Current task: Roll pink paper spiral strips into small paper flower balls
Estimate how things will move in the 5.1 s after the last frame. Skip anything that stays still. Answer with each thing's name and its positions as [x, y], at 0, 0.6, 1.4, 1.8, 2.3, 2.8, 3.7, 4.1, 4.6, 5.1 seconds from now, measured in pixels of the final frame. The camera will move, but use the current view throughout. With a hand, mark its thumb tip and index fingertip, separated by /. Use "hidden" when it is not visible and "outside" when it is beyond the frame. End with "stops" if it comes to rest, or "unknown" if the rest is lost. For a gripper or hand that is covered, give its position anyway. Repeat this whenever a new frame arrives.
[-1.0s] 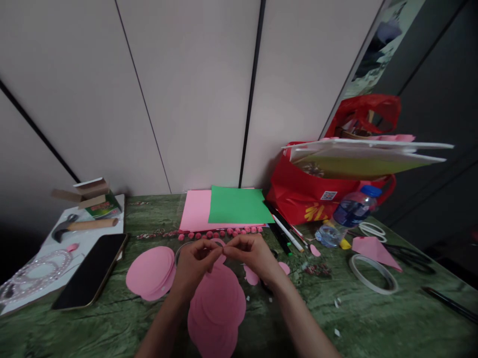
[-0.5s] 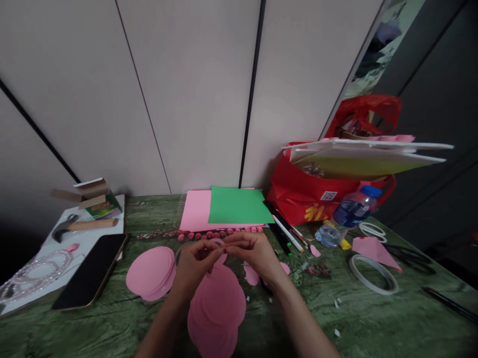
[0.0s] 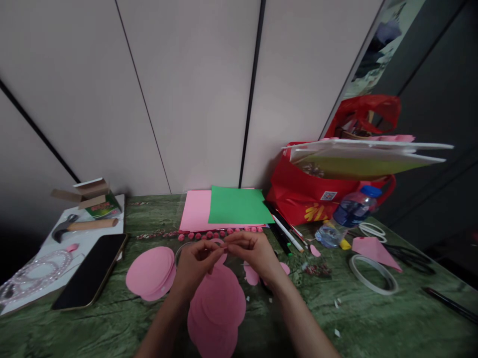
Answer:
pink paper spiral strip: [222, 250] [222, 250] [222, 251] [222, 253] [223, 255] [224, 261] [221, 258] [221, 254] [222, 251] [222, 249]
left hand: [225, 250]/[222, 254] [225, 249]/[222, 254] [225, 249]/[226, 255] [225, 251]/[227, 258] [226, 255]/[228, 265] [229, 261]/[232, 274] [226, 256]/[223, 271] [223, 249]/[221, 267] [224, 248]/[228, 253] [223, 247]/[225, 255]
right hand: [226, 249]/[226, 242] [226, 251]/[227, 241] [226, 252]/[230, 241] [224, 258]/[230, 245] [224, 264]/[229, 247] [224, 273]/[226, 251] [219, 271]/[219, 250] [221, 254]/[220, 248] [225, 246]/[223, 246] [226, 246]/[229, 241]

